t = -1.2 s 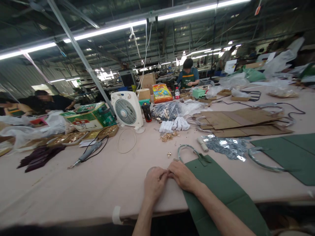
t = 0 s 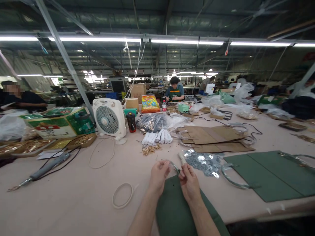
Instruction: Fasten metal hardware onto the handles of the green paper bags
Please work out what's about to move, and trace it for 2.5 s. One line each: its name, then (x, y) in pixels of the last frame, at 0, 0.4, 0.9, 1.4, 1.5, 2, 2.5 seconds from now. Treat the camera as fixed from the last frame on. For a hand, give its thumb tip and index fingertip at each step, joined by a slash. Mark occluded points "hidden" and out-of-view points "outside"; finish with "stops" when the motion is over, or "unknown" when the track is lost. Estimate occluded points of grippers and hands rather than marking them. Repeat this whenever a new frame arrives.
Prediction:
green loop bag handle: (170, 163) (163, 161) stops
small gold metal fitting: (162, 163) (179, 172) (179, 171) hidden hidden hidden (175, 170)
left hand: (168, 162)/(168, 162) (178, 170)/(177, 167) (178, 170)/(178, 167) (179, 170)/(179, 167) (179, 170)/(179, 167) (176, 169)/(179, 170) (176, 170)/(180, 172)
right hand: (185, 167)/(185, 167) (187, 171)/(183, 167) (182, 173)/(181, 172) (182, 172)/(180, 170) (181, 172)/(180, 168) (179, 174)/(178, 169) (177, 174)/(177, 169)

